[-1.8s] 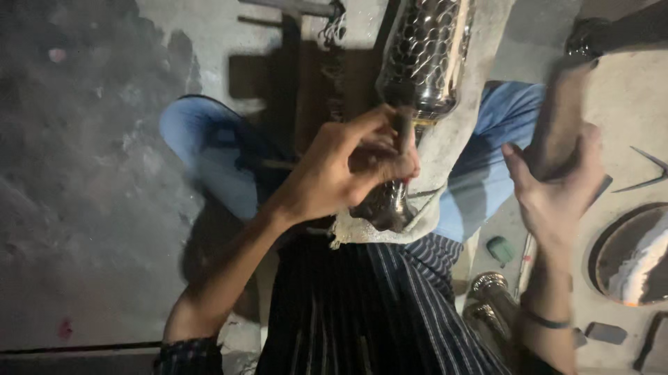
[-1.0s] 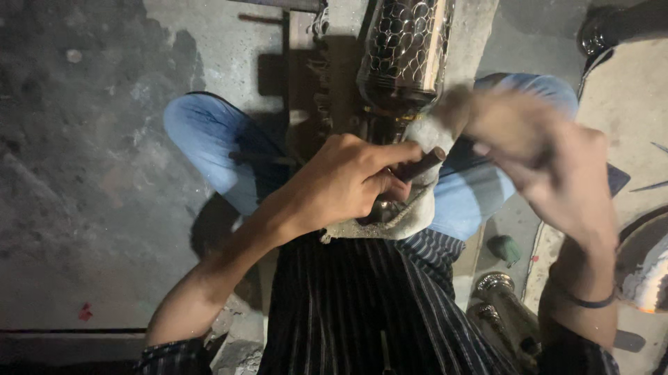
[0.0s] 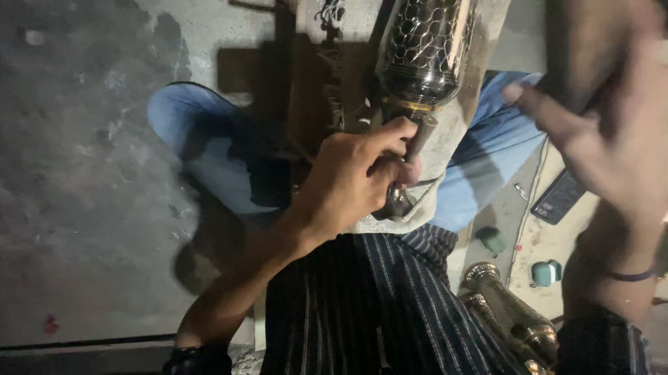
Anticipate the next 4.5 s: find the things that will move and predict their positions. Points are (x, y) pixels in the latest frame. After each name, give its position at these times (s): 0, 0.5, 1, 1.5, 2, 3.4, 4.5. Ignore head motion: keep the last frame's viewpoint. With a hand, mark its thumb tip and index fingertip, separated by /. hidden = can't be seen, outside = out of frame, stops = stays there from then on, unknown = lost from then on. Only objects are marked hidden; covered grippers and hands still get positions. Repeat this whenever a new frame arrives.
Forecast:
wooden mallet stick: (584, 52) (489, 111) (501, 118) (530, 125) (552, 137) (497, 133) (559, 126)
metal engraving chisel: (415, 146) (432, 158) (437, 155) (447, 164) (466, 167) (453, 159) (463, 157)
left hand: (410, 164)/(420, 128) (424, 166)/(438, 134) (424, 163)/(442, 136) (435, 183)/(451, 152) (449, 186)/(474, 151) (441, 182)/(457, 149) (434, 181)/(463, 138)
right hand: (504, 109)/(543, 33) (489, 152)/(481, 71) (479, 156)/(485, 82) (492, 164)/(531, 92) (504, 174)/(568, 117) (489, 168)/(494, 110) (521, 150)/(570, 93)

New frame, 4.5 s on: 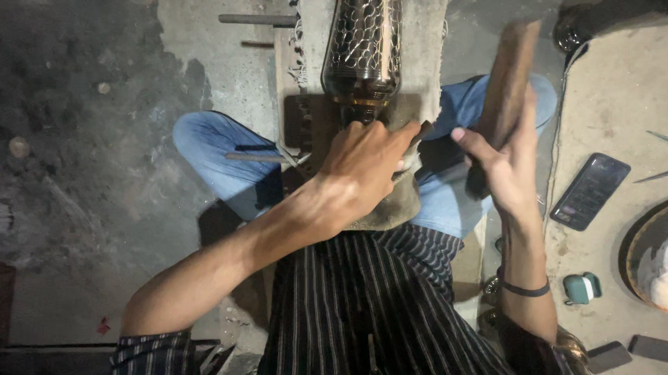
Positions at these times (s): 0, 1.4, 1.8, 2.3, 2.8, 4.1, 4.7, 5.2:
wooden mallet stick: (504, 104) (459, 113) (490, 91) (501, 85) (489, 103) (514, 100) hidden hidden
metal engraving chisel: (413, 142) (397, 135) (409, 135) (406, 133) (404, 131) hidden (229, 171) (274, 202)
frayed grey cloth: (415, 89) (415, 89) (415, 89) (415, 89) (415, 89) (415, 89) (415, 89) (369, 135)
left hand: (388, 167)/(410, 123) (381, 161)/(392, 129) (382, 166)/(403, 127) (386, 163)/(400, 130) (385, 171)/(394, 138) (354, 141)/(348, 112) (256, 169)/(247, 171) (309, 209)/(276, 198)
right hand: (466, 130)/(514, 71) (457, 149)/(451, 94) (461, 136)/(500, 72) (461, 125)/(499, 74) (464, 137)/(485, 83) (482, 119)/(524, 81) (436, 152)/(460, 113) (371, 221)/(399, 161)

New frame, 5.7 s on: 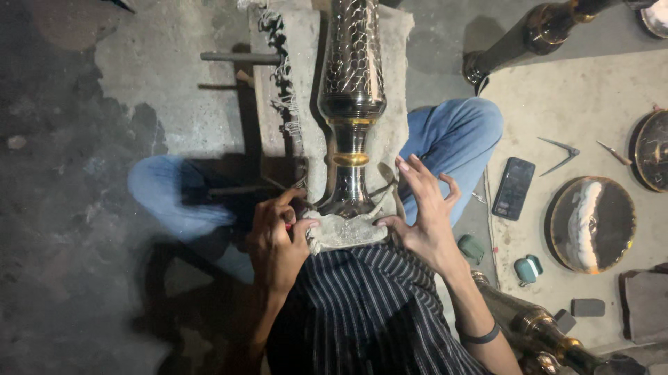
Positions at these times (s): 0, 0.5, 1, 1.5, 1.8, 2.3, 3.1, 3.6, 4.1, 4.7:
metal engraving chisel: (287, 219) (298, 180) (215, 182) (142, 71) (169, 46) (184, 47) (180, 47) (194, 70) hidden hidden
engraved black and gold vase: (352, 78) (338, 30) (343, 36) stops
frayed grey cloth: (386, 135) (375, 102) stops
left hand: (312, 215)/(297, 206) (324, 188)/(303, 160) (232, 176)/(209, 169) (150, 30)/(129, 31) (179, 3)/(166, 9) (153, 20)/(182, 28) (199, 20)/(186, 32) (213, 47)/(193, 36) (260, 82)/(260, 79) (399, 204)/(402, 201)
right hand: (377, 226)/(404, 165) (380, 186)/(411, 122) (417, 148)/(433, 110) (418, 125)/(433, 108) (417, 119)/(429, 108) (406, 115)/(415, 107) (405, 116)/(410, 114) (562, 253)/(560, 215) outside outside

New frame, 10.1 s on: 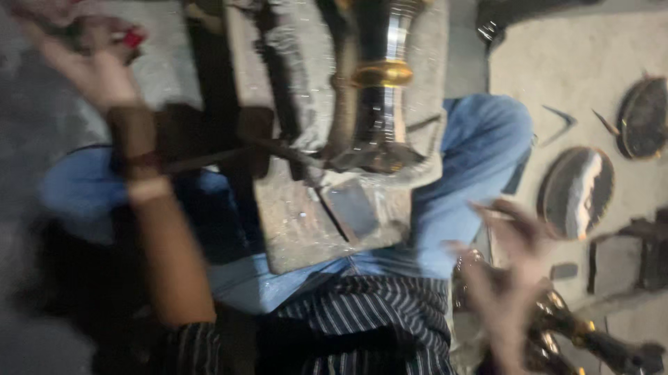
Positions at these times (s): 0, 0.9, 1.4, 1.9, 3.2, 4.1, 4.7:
metal engraving chisel: hidden hidden (52, 41) hidden (90, 39) (72, 27) (58, 17)
black smartphone: (517, 171) (517, 171) (517, 171) (517, 171) (585, 189) (571, 191) (571, 191)
tall black and gold vase: (553, 310) (569, 284) (657, 116) (651, 71) (595, 73) stops
tall black and gold vase: (548, 354) (548, 354) (548, 354) (548, 354) (548, 354) (615, 314) (663, 148)
right hand: (461, 255)/(494, 214) (629, 307)/outside outside outside (606, 163)/outside (526, 295)/(540, 270) (540, 141)/(550, 128)

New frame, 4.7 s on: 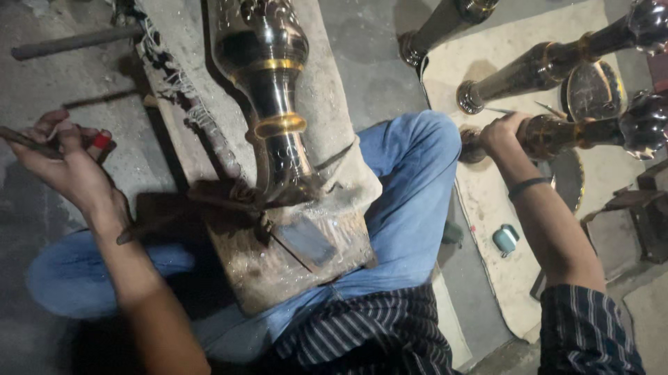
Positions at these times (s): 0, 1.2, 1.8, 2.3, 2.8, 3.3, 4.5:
metal engraving chisel: (31, 144) (71, 353) (129, 338) (362, 342) (334, 285) (345, 304) (334, 272)
tall black and gold vase: (548, 135) (520, 142) stops
left hand: (50, 91)/outside (72, 351)/(72, 323) (162, 317)/(158, 308) (384, 365)/(390, 319) (316, 299)/(310, 268) (333, 314)/(339, 305) (269, 261)/(261, 239)
right hand: (480, 144)/(487, 131) (312, 272)/(330, 217) (301, 258)/(324, 216) (357, 300)/(352, 301) (346, 285)/(346, 266) (354, 300)/(361, 291) (320, 270)/(317, 256)

